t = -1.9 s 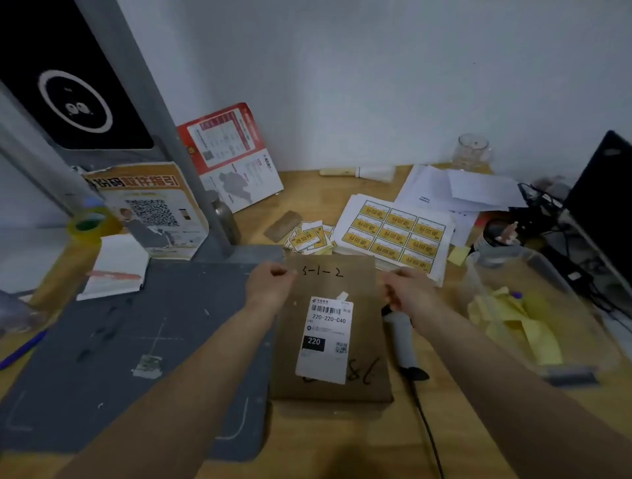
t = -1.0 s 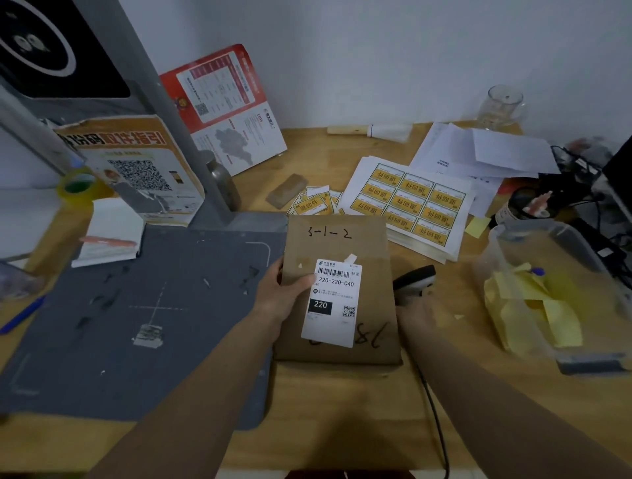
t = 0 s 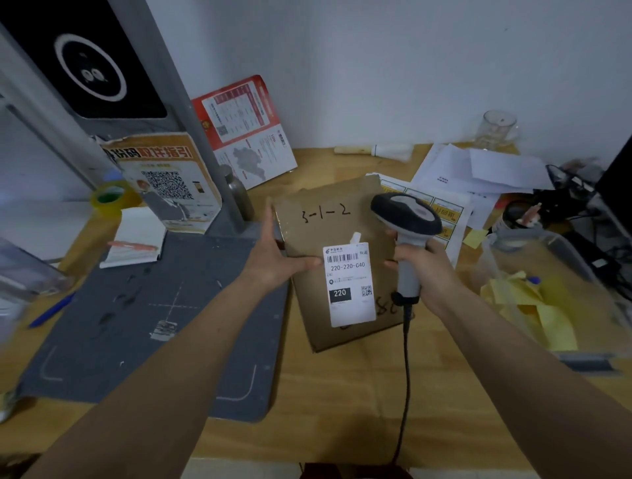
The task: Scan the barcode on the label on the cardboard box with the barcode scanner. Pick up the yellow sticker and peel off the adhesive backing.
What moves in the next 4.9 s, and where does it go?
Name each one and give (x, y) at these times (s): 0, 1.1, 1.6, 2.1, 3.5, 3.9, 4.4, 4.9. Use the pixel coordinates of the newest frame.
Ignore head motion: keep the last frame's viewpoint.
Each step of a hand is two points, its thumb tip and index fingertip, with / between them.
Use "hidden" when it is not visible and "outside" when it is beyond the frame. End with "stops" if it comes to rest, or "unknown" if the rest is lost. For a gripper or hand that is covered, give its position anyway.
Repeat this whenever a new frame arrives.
cardboard box with shipping label: (343, 265) (333, 258) (336, 257) (351, 280) (349, 309) stops
corded barcode scanner: (408, 242) (414, 289) (423, 287) (426, 272) (406, 311) stops
yellow return sticker: (320, 215) (320, 215) (320, 215) (320, 215) (320, 215) (320, 215) (313, 217) (304, 199)
left hand: (321, 262)/(271, 200) (305, 241)/(274, 196) (305, 241)/(275, 196) (313, 264)/(292, 210) (293, 231)/(286, 221) (292, 206)/(286, 198) (285, 222)/(283, 222) (289, 216)/(276, 211)
right hand: (390, 255)/(388, 238) (387, 282)/(402, 314) (396, 278)/(414, 312) (405, 254)/(406, 259) (412, 259)/(423, 253) (327, 207)/(330, 206) (309, 221)/(331, 203) (310, 201)/(318, 202)

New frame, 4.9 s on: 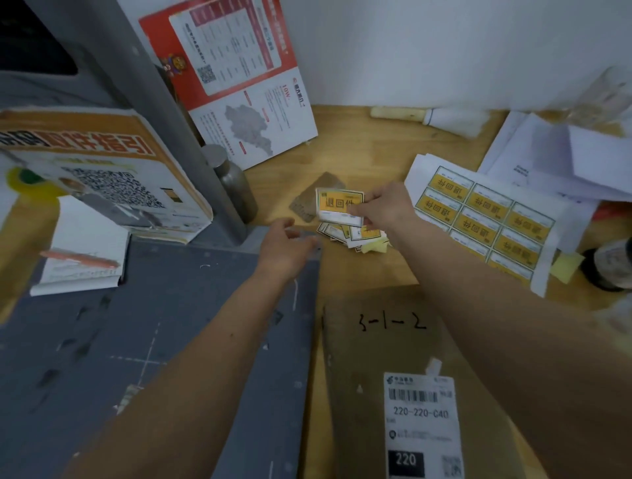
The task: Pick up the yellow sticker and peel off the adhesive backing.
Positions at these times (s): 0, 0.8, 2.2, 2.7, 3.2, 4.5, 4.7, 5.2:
yellow return sticker: (340, 206) (591, 410) hidden hidden hidden hidden hidden hidden
left hand: (318, 238)/(295, 221) (513, 429)/(503, 392) outside unknown
right hand: (347, 210)/(363, 216) outside unknown

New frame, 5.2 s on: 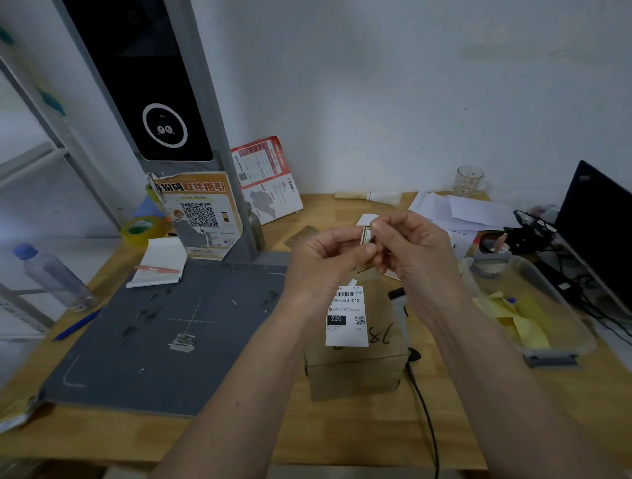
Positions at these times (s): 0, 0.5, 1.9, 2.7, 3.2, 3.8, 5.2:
yellow return sticker: (365, 247) (378, 219) (392, 217) (391, 216) (384, 214) (384, 215) (346, 212)
left hand: (371, 250)/(371, 232) (360, 230)/(367, 221) (371, 236)/(372, 229) (369, 234)/(369, 228) (362, 234)/(365, 227) (362, 234)/(362, 226) (348, 228)/(360, 233)
right hand: (373, 226)/(372, 228) (365, 216)/(361, 229) (375, 218)/(371, 231) (373, 216)/(368, 233) (366, 220)/(364, 231) (365, 216)/(362, 229) (358, 236)/(360, 235)

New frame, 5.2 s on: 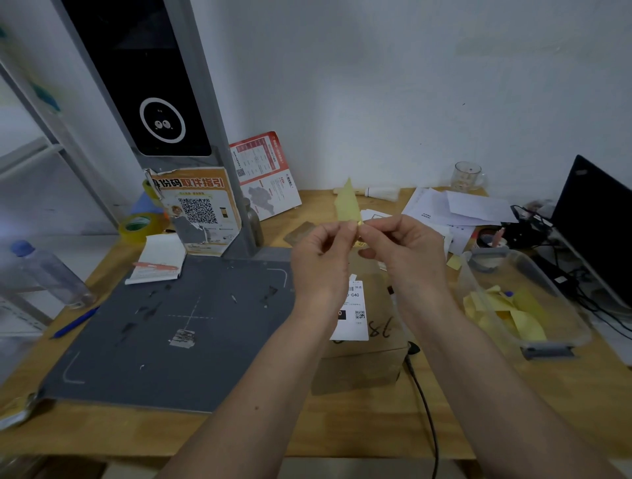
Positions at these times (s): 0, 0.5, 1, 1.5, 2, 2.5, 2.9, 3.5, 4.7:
yellow return sticker: (348, 205) (381, 211) (374, 228) (361, 236) (365, 242) (367, 220) (357, 224) (364, 228) (368, 233)
pale yellow sticker backing paper: (348, 205) (367, 223) (362, 232) (357, 228) (363, 239) (352, 221) (345, 221) (353, 223) (346, 228)
left hand: (350, 221)/(361, 226) (362, 232)/(366, 222) (348, 228)/(360, 229) (345, 226)/(356, 227) (363, 236)/(363, 229) (345, 228)/(351, 228) (339, 226)/(342, 223) (343, 235)/(352, 235) (329, 239)/(343, 220)
right hand: (360, 230)/(362, 228) (366, 229)/(363, 229) (365, 233)/(363, 233) (361, 232)/(364, 229) (371, 235)/(364, 236) (367, 227)/(359, 238) (351, 238)/(357, 236) (363, 236)/(359, 240) (376, 241)/(378, 240)

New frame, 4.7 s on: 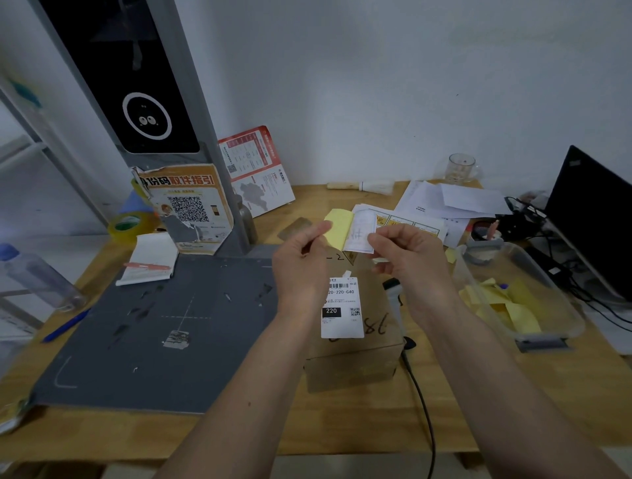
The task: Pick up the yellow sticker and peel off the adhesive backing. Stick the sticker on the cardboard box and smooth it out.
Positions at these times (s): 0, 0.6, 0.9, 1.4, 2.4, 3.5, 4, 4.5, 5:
yellow return sticker: (361, 230) (364, 228) (366, 228) (375, 228) (459, 208) (529, 248) (404, 264) (315, 252) (319, 253)
pale yellow sticker backing paper: (338, 227) (331, 226) (330, 226) (330, 225) (419, 245) (537, 281) hidden hidden hidden
left hand: (321, 237)/(335, 218) (316, 234)/(320, 212) (329, 234)/(315, 213) (322, 238)/(304, 216) (388, 254)/(395, 236) (474, 242)/(485, 263) (397, 250)/(389, 260) (301, 254)/(304, 253) (299, 250)/(305, 251)
right hand: (369, 238)/(372, 238) (378, 233)/(379, 236) (382, 236)/(382, 238) (396, 238)/(397, 240) (471, 223)/(466, 231) (541, 256)/(537, 258) (434, 267)/(434, 251) (368, 253)/(369, 249) (330, 251)/(333, 264)

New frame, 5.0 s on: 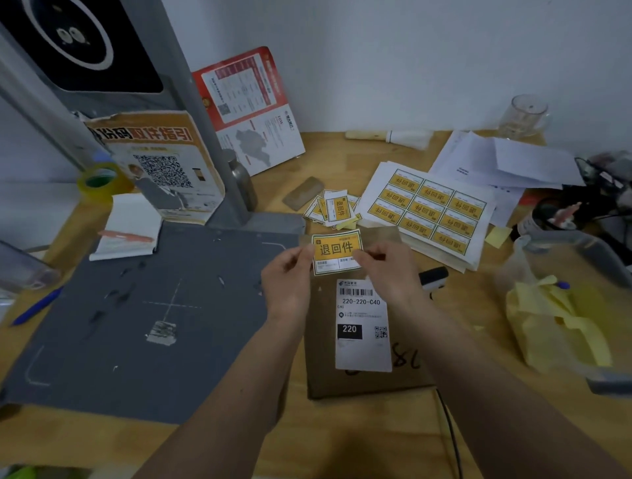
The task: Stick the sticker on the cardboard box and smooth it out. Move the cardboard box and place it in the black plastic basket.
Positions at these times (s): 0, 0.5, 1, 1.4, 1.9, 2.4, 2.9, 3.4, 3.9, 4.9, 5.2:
cardboard box with shipping label: (363, 311) (363, 311) (363, 311) (363, 311) (363, 311) (363, 311) (363, 311) (363, 311) (363, 311) (361, 311) (372, 279)
yellow return sticker: (338, 251) (348, 246) (355, 247) (354, 251) (353, 251) (352, 250) (355, 250) (348, 250) (351, 252) (356, 252) (378, 205)
left hand: (309, 246)/(318, 248) (327, 237)/(326, 240) (341, 241)/(335, 244) (346, 250)/(332, 245) (324, 250)/(296, 237) (349, 270)/(341, 237) (341, 262)/(337, 233) (339, 266)/(329, 234) (339, 260)/(328, 230) (305, 298)/(326, 313) (313, 257)/(336, 277)
right hand: (352, 248)/(356, 265) (365, 241)/(372, 265) (368, 244)/(376, 257) (363, 249)/(374, 258) (362, 251)/(375, 258) (378, 249)/(399, 234) (351, 283)/(358, 268) (337, 264)/(350, 237) (345, 289)/(364, 250) (416, 305)/(406, 315) (436, 277)/(415, 294)

